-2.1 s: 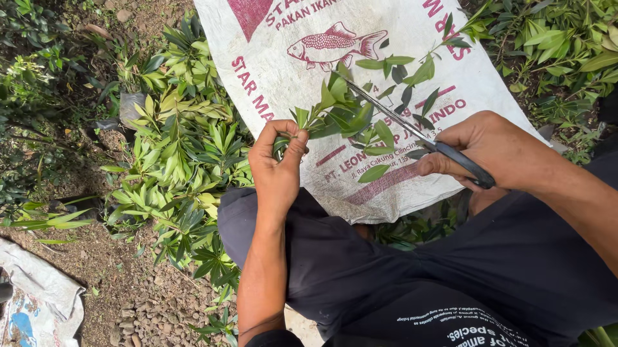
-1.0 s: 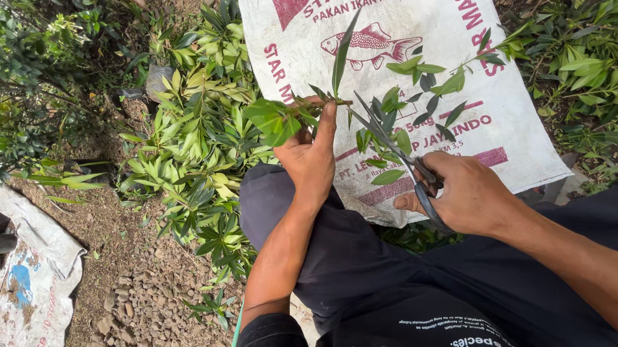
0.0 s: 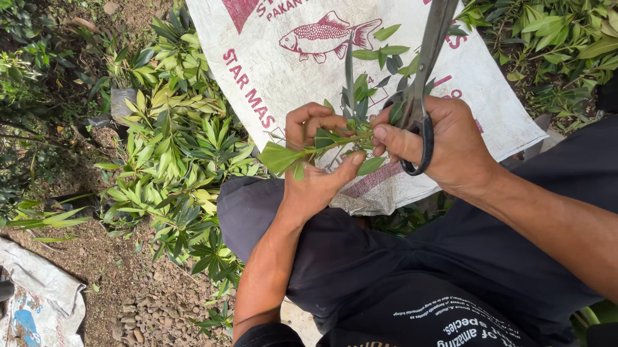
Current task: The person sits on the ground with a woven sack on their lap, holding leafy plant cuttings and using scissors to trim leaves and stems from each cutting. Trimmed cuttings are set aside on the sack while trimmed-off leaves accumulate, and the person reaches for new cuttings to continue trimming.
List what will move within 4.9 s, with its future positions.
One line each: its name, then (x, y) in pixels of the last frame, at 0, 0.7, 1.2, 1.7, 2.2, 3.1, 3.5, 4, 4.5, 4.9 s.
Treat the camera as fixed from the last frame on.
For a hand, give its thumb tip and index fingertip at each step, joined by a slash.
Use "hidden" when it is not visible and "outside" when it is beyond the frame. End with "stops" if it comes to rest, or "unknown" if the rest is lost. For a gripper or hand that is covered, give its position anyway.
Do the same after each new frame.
black-handled metal scissors: (419, 92) (366, 131) (374, 115) (400, 147) (493, 104) (407, 33) (380, 60) (389, 97) (430, 122) (409, 139)
small leafy cutting with a thin stem: (317, 149) (313, 176) (283, 170) (284, 102) hidden hidden hidden hidden hidden hidden
cutting with a fan of long light-green leaves: hidden hidden hidden hidden hidden hidden hidden (208, 122) (274, 73) (374, 129)
left hand: (354, 151)/(334, 125) (320, 143)/(315, 132) (300, 140)/(279, 146) (316, 88)/(304, 91) (336, 55)/(324, 19) (240, 157)/(234, 145) (203, 156)/(199, 150) (173, 151)/(171, 144) (237, 121)/(226, 111) (327, 127)/(326, 119)
right hand: (382, 134)/(376, 127) (369, 171)/(387, 125) (366, 166)/(403, 119) (420, 174)/(440, 168) (512, 138)/(546, 135) (413, 34)/(417, 25) (380, 84)/(387, 78) (400, 150)/(410, 127) (428, 171)/(476, 133) (410, 179)/(422, 114)

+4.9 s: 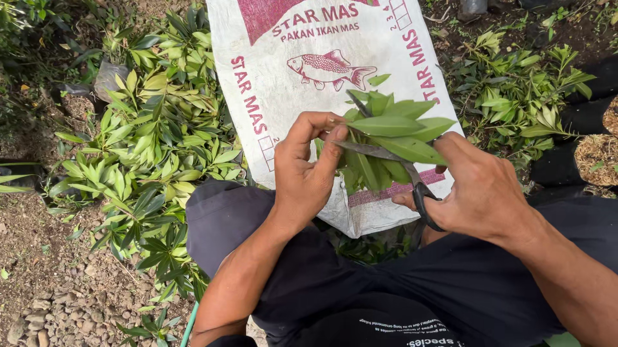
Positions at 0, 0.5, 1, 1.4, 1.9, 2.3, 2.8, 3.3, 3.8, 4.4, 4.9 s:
black-handled metal scissors: (406, 162) (434, 146) (447, 114) (406, 115) (444, 111) (382, 193) (385, 194) (418, 146) (307, 113) (277, 137) (320, 144)
cutting with a fan of long light-green leaves: (381, 143) (368, 166) (417, 161) (413, 169) (320, 114) (319, 86) (330, 97) (311, 90) (334, 70) (289, 105) (347, 102)
left hand: (340, 131)/(340, 124) (342, 128)/(343, 128) (355, 121)/(358, 106) (378, 149)/(379, 141) (290, 94)/(287, 94) (310, 126)/(323, 129) (333, 140)/(343, 140) (269, 107)/(257, 101) (326, 128)/(314, 116) (309, 135)/(280, 111) (304, 96)/(316, 110)
right hand: (401, 199)/(421, 142) (414, 190)/(417, 178) (428, 164)/(418, 146) (417, 172)/(403, 165) (431, 147)/(412, 155) (388, 234)/(370, 215) (386, 225)/(397, 239) (406, 197)/(417, 172) (296, 129)/(316, 153) (481, 217)/(476, 195) (367, 211)/(369, 195)

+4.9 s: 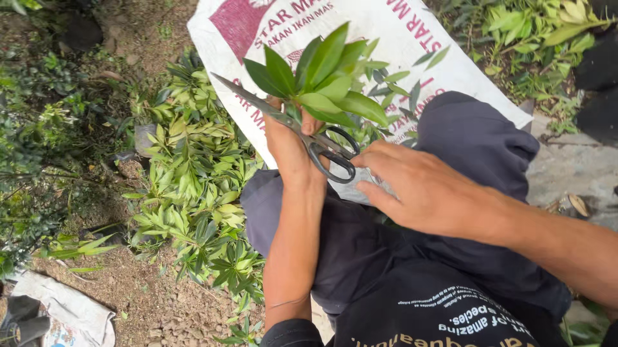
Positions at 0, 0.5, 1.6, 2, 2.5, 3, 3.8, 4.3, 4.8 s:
black-handled metal scissors: (303, 135) (287, 117) (371, 126) (382, 143) (405, 74) (424, 74) (574, 22) (555, 30) (414, 101)
cutting with a fan of long light-green leaves: (314, 85) (301, 79) (311, 67) (310, 70) (365, 65) (382, 61) (372, 123) (358, 45) (317, 49)
left hand: (270, 95)/(287, 104) (241, 92)/(242, 92) (310, 109)/(322, 114) (315, 113)/(323, 119) (353, 112)/(345, 119) (362, 124)/(361, 107) (366, 108)/(369, 100) (346, 82)/(346, 78) (321, 95)/(313, 81)
right hand: (367, 185)/(366, 169) (325, 161)/(330, 154) (384, 160)/(407, 138) (389, 175)/(401, 173) (382, 127)/(376, 123) (389, 117)/(390, 107) (546, 48)/(535, 71) (513, 71)/(509, 74) (445, 121)/(454, 90)

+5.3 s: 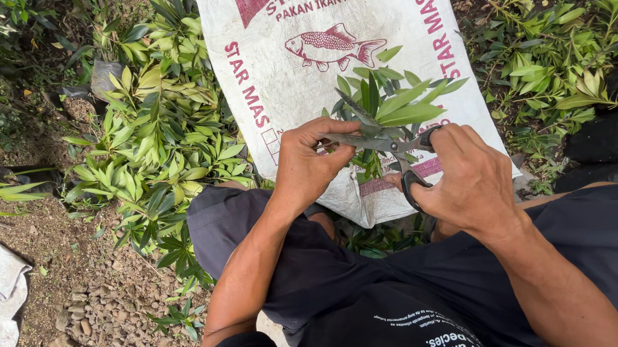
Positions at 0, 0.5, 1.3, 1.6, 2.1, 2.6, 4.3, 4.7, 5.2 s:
black-handled metal scissors: (397, 147) (426, 135) (411, 124) (422, 103) (430, 102) (387, 181) (444, 159) (461, 181) (418, 152)
cutting with a fan of long light-green leaves: (386, 108) (321, 50) (376, 115) (375, 126) (371, 127) (310, 81) hidden hidden hidden
left hand: (351, 144)/(359, 123) (307, 106)/(313, 94) (363, 144)/(370, 130) (369, 154)/(385, 139) (380, 172)/(382, 149) (319, 115)/(318, 95) unknown
right hand: (398, 176)/(435, 152) (398, 173)/(397, 164) (379, 157)/(384, 139) (385, 157)/(386, 146) (392, 147)/(394, 136) (382, 210)/(368, 178) (448, 191)/(489, 198) (456, 184)/(469, 179) (417, 191)/(432, 188)

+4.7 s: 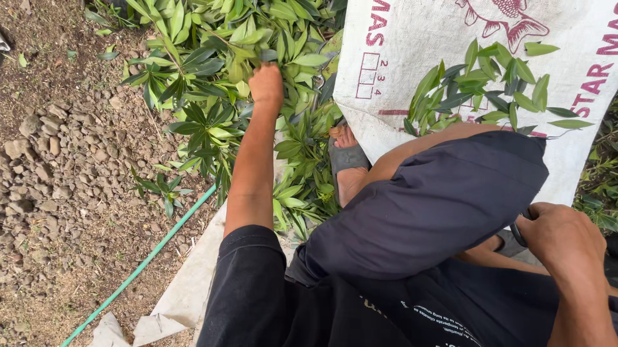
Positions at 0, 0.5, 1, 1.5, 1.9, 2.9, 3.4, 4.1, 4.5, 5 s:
black-handled metal scissors: (523, 218) (544, 175) (499, 193) (484, 207) (525, 177) (588, 175) (524, 188) (524, 176) (532, 200) (562, 196)
branched cutting with dark-green leaves: hidden outside outside (460, 18) (495, 50) (517, 149) (528, 47) (524, 78) (507, 79) (496, 111)
left hand: (273, 63)/(274, 56) outside/(312, 1) (525, 45)/(518, 33) (506, 63)/(507, 56) (528, 118)/(531, 115) (535, 184)/(563, 159) (513, 103)/(506, 87) (505, 137)/(496, 122) (475, 137)/(476, 122) (475, 160)/(487, 150)
right hand: (519, 218)/(532, 220) (516, 211)/(526, 215) (480, 239)/(465, 228) (475, 244)/(447, 231) (520, 208)/(471, 217) (551, 203)/(525, 197) (484, 206)/(488, 182) (511, 203)/(483, 203) (509, 245)/(534, 220) (549, 241)/(577, 235)

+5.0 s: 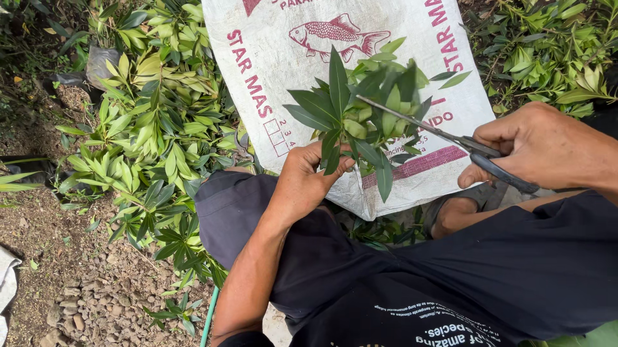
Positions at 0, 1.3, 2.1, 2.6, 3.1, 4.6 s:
black-handled metal scissors: (460, 142) (450, 125) (472, 135) (453, 134) (425, 112) (399, 131)
branched cutting with dark-green leaves: (340, 120) (353, 122) (342, 122) (348, 136) (284, 54) (345, 86)
left hand: (352, 161)/(356, 149) (306, 122)/(315, 126) (298, 129)/(303, 132) (305, 128)/(314, 130) (288, 107)/(300, 114) (345, 117)/(342, 110)
right hand: (474, 183)/(494, 165) (458, 180)/(484, 137) (478, 187)/(468, 159) (456, 172)/(465, 173) (413, 140)/(473, 105) (417, 155)/(410, 197)

